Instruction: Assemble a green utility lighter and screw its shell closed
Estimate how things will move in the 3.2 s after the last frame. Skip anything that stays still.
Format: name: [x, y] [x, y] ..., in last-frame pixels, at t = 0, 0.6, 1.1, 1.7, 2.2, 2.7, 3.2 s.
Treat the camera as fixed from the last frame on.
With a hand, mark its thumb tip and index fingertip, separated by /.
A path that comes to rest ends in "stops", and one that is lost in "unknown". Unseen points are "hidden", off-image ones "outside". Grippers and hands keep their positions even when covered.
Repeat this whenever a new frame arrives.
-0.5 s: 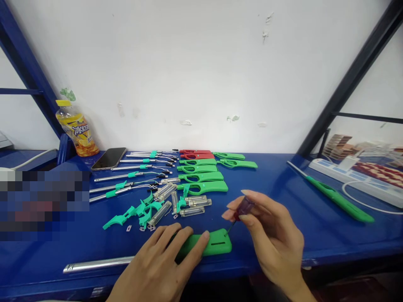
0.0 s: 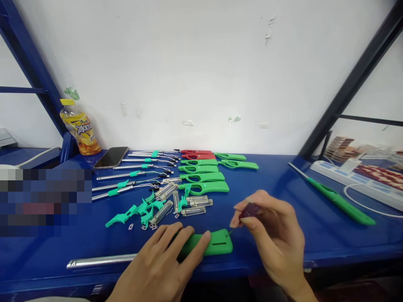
left hand: [181, 255]/[209, 236] [180, 256]/[208, 237] [182, 255]/[209, 236] [182, 255]/[209, 237] [189, 253]/[209, 236] stops

